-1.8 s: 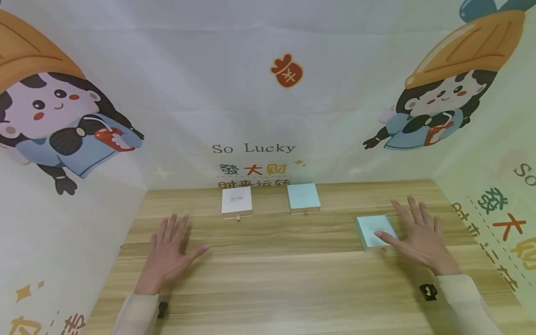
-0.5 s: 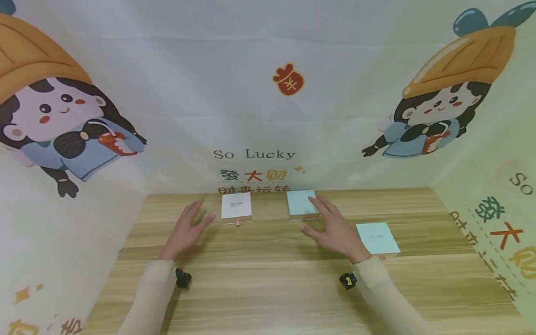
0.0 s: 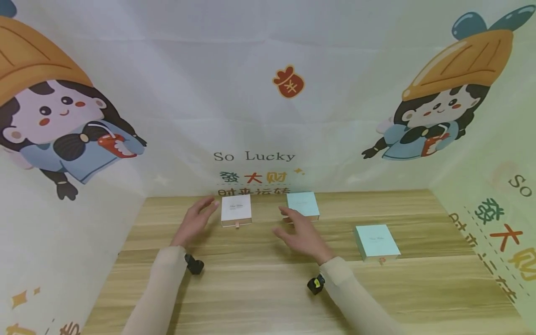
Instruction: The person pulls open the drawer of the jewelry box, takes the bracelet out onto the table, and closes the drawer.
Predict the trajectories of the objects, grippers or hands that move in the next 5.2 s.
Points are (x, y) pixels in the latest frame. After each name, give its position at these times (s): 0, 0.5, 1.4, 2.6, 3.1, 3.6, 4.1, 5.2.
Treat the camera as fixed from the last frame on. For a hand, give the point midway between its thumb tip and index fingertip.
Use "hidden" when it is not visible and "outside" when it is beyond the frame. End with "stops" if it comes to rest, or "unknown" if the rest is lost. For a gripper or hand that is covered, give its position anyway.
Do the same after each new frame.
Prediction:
white jewelry box with drawer: (236, 209) (236, 209) (236, 210) (232, 216) (229, 224) (226, 234) (225, 242) (226, 242)
left hand: (213, 196) (219, 193) (221, 196) (215, 207) (211, 220) (210, 236) (211, 246) (222, 233)
right hand: (270, 214) (252, 213) (244, 213) (244, 214) (244, 216) (241, 219) (238, 224) (240, 231)

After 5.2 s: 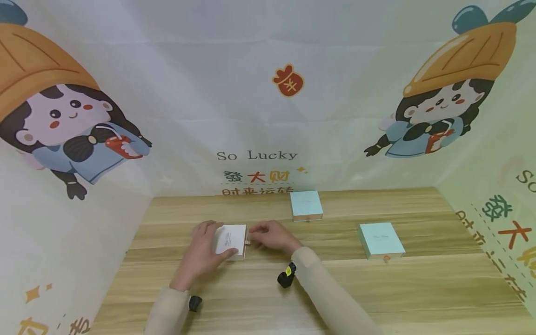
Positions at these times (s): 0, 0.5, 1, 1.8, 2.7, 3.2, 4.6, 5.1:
left hand: (226, 232) (237, 233) stops
right hand: (243, 230) (240, 235) (242, 237) (243, 237) (249, 238) (253, 238) (264, 238) (266, 237)

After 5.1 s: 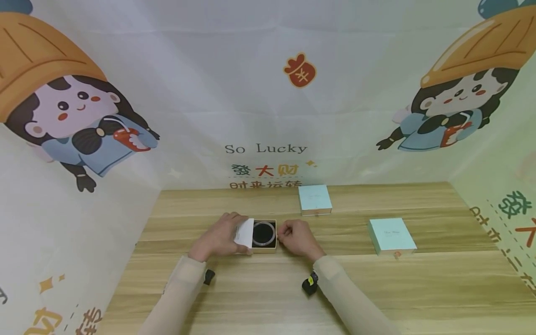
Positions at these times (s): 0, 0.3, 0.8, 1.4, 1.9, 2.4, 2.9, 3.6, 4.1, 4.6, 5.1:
right hand: (273, 231) (275, 231) (276, 231) (274, 227) (268, 221) (258, 227) (253, 228) (252, 232) (247, 233) (251, 231) (257, 234)

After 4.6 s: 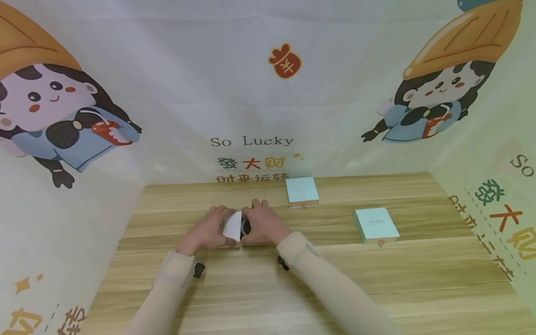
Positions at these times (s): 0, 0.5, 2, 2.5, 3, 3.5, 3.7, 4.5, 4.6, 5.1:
translucent bangle bracelet: (250, 226) (258, 230) (241, 286) stops
right hand: (239, 224) (245, 227) (230, 280) (230, 279) (235, 267) (245, 239) (249, 228) (267, 211) (266, 214) (263, 224)

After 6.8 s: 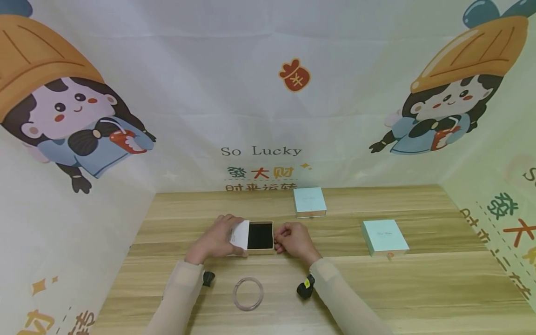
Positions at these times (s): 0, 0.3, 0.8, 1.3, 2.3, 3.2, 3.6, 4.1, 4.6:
left hand: (241, 231) (241, 231) (241, 232) (241, 231) (241, 232) (236, 228) (222, 228) (220, 236) (220, 234)
right hand: (269, 232) (266, 232) (264, 232) (259, 232) (246, 234) (247, 224) (242, 221) stops

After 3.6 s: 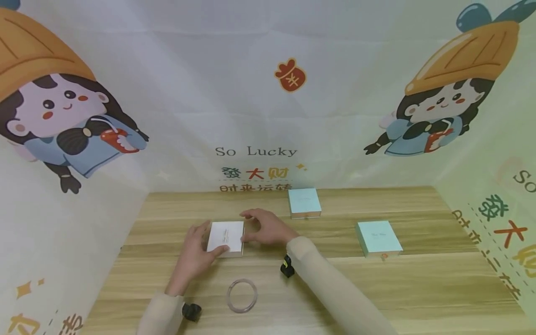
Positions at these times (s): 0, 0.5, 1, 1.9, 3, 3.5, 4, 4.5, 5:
left hand: (216, 229) (214, 237) (214, 235) (215, 224) (217, 217) (217, 216) (238, 200) (268, 191) (282, 188)
right hand: (237, 222) (235, 226) (237, 226) (245, 232) (243, 239) (246, 233) (262, 224) (289, 208) (305, 202)

